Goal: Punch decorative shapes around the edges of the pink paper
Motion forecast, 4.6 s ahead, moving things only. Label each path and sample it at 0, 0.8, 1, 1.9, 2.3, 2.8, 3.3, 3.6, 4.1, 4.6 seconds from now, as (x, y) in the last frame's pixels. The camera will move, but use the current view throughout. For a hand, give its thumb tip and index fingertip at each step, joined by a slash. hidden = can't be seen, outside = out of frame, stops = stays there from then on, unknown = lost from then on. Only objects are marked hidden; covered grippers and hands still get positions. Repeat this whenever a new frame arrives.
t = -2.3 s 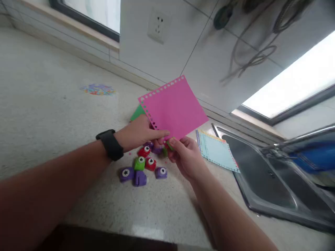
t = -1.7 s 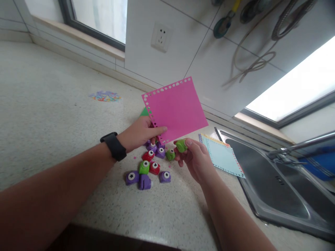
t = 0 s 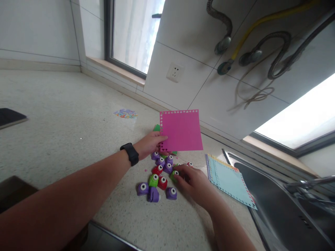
pink paper sheet: (181, 130) (177, 126) (177, 126) (178, 125) (176, 125) (176, 123) (176, 123) (176, 122) (177, 127) (179, 124)
purple craft punch: hidden hidden hidden hidden hidden hidden hidden hidden (197, 151) (208, 152)
purple craft punch: (153, 195) (153, 190) (153, 190) (154, 187) stops
lime green craft punch: (153, 181) (154, 177) (156, 175) (152, 168) (149, 171) stops
purple craft punch: (172, 193) hidden hidden hidden hidden (172, 185) stops
left hand: (170, 138)/(173, 139) (166, 133)/(169, 134) (166, 132)/(168, 134) (164, 132)/(170, 134) (164, 132)/(168, 133) (163, 130)/(168, 132) (163, 131)/(168, 132) (164, 131)/(168, 132) (169, 135)/(170, 136) (175, 141)/(174, 138)
right hand: (177, 176)/(173, 171) (159, 191)/(155, 167) (162, 189)/(160, 162) (153, 191)/(146, 172) (161, 189)/(160, 162) (174, 172)/(167, 162) (172, 166)/(169, 153) (171, 167)/(170, 160) (199, 153)/(199, 146) (209, 154)/(208, 150)

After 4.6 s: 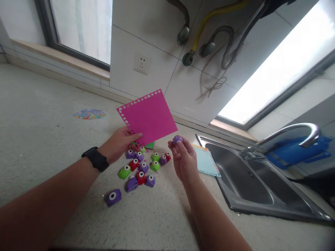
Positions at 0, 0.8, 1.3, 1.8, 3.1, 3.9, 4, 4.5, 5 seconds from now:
pink paper sheet: (148, 119) (150, 120) (150, 119) (145, 120) (154, 125) (153, 132) (154, 132) (156, 129) (156, 129)
purple craft punch: (177, 140) (175, 142) (185, 142) (188, 143) (177, 145) (171, 145) (171, 145) (159, 151) (154, 155)
left hand: (146, 136)/(146, 133) (147, 137)/(146, 138) (148, 138)/(146, 138) (147, 139)/(144, 142) (150, 140)/(146, 145) (149, 141)/(144, 149) (149, 142)/(143, 150) (150, 143)/(144, 153) (150, 145)/(141, 155)
right hand: (178, 142)/(178, 139) (176, 142)/(176, 140) (177, 147)/(187, 139) (179, 149)/(190, 140) (175, 147)/(176, 143) (173, 143)/(171, 145) (174, 143)/(171, 145) (161, 149)/(159, 151) (154, 153)/(153, 154)

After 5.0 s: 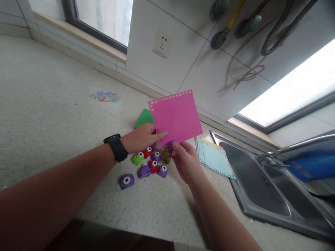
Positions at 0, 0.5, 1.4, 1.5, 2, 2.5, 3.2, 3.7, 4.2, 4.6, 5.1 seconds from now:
pink paper sheet: (176, 118) (176, 119) (177, 119) (176, 119) (178, 118) (173, 115) (163, 103) (156, 102) (132, 107) (135, 113) (138, 122)
purple craft punch: (171, 146) (171, 146) (171, 147) (171, 146) (172, 149) (182, 143) hidden hidden hidden hidden hidden
purple star craft punch: (127, 181) (127, 181) (127, 181) (127, 181) (127, 181) (127, 181) (127, 181) (127, 181) (127, 181) (130, 171) (141, 158)
purple craft punch: (144, 171) (144, 171) (144, 171) (144, 171) (144, 171) (144, 171) (144, 171) (144, 171) (143, 155) hidden hidden
red craft punch: (153, 167) (153, 167) (153, 167) (153, 167) (153, 167) (153, 167) (153, 167) (153, 167) (150, 158) hidden hidden
left hand: (168, 134)/(157, 144) (169, 134)/(159, 145) (168, 135)/(159, 148) (168, 135)/(160, 148) (170, 137)/(162, 149) (166, 131)/(157, 143) (158, 121)/(153, 131) (155, 117)/(149, 128) (129, 122)/(120, 131) (127, 126)/(118, 135) (124, 135)/(113, 142)
right hand: (173, 143)/(170, 145) (172, 143)/(170, 145) (171, 143)/(170, 146) (171, 143)/(170, 146) (173, 144)/(172, 149) (186, 139)/(184, 147) (160, 151)/(158, 149) (145, 192)/(148, 147) (141, 163)/(147, 139) (125, 175)/(134, 150) (135, 161)/(147, 146)

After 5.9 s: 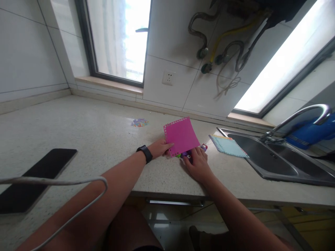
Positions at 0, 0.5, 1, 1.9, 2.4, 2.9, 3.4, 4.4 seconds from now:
pink paper sheet: (182, 136) (180, 134) (179, 132) (173, 127) (174, 128) (174, 128) (169, 125) (170, 128)
purple craft punch: hidden hidden hidden (191, 146) (191, 146) (196, 135) (201, 124) (204, 129)
left hand: (176, 145)/(170, 152) (175, 142)/(170, 151) (175, 140)/(170, 148) (172, 136)/(167, 142) (173, 137)/(168, 143) (173, 136)/(168, 143) (171, 135)/(169, 147) (176, 137)/(168, 150)
right hand: (185, 157)/(187, 150) (184, 165)/(182, 153) (186, 170)/(179, 161) (184, 167)/(182, 158) (196, 155)/(194, 152) (188, 149)/(188, 146) (202, 125)/(204, 124) (200, 132)/(201, 128)

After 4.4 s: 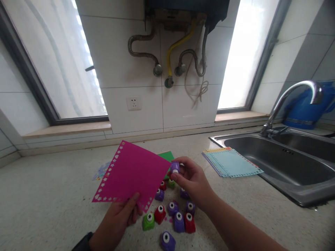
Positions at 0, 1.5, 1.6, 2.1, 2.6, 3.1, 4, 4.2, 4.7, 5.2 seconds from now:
pink paper sheet: (133, 175) (131, 178) (132, 177) (137, 176) (142, 176) (143, 177) (135, 178) (135, 177) stops
purple craft punch: (175, 167) (176, 168) (176, 169) (166, 178) (156, 192) (153, 201) (152, 199) stops
left hand: (140, 192)/(135, 220) (140, 192)/(137, 219) (140, 192)/(136, 220) (141, 194)/(139, 220) (142, 195)/(141, 214) (143, 197)/(146, 216) (146, 204)/(144, 215) (146, 204)/(143, 215) (145, 203)/(142, 219) (146, 203)/(144, 219)
right hand: (171, 176)/(173, 164) (172, 178)/(175, 165) (171, 179)/(174, 166) (164, 182)/(163, 179) (155, 196)/(154, 195) (151, 202)/(151, 207) (150, 198)/(150, 204) (150, 199)/(152, 202) (150, 198)/(152, 204) (149, 198)/(154, 205)

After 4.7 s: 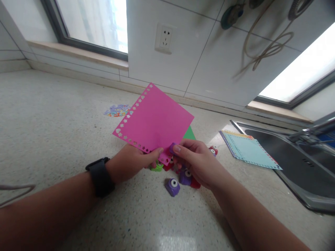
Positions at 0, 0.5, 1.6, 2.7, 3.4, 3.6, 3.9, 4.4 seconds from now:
pink paper sheet: (153, 121) (153, 121) (151, 120) (157, 120) (155, 112) (151, 110) (151, 110) (155, 115)
purple craft punch: (173, 149) (172, 149) (173, 146) (186, 148) (184, 157) stops
red craft punch: (175, 144) (175, 144) (175, 144) (175, 144) (175, 144) (175, 144) (175, 144) (183, 142)
left hand: (161, 151)/(156, 161) (161, 151)/(157, 162) (160, 148)/(155, 163) (157, 144)/(153, 156) (155, 135)/(153, 138) (154, 132)/(151, 136) (155, 133)/(150, 137) (159, 137)/(154, 141)
right hand: (172, 147)/(170, 153) (171, 147)/(171, 154) (172, 144)/(171, 150) (183, 150)/(180, 147) (187, 144)/(184, 145) (187, 141)/(178, 135) (184, 149)/(174, 144) (185, 145)/(183, 142)

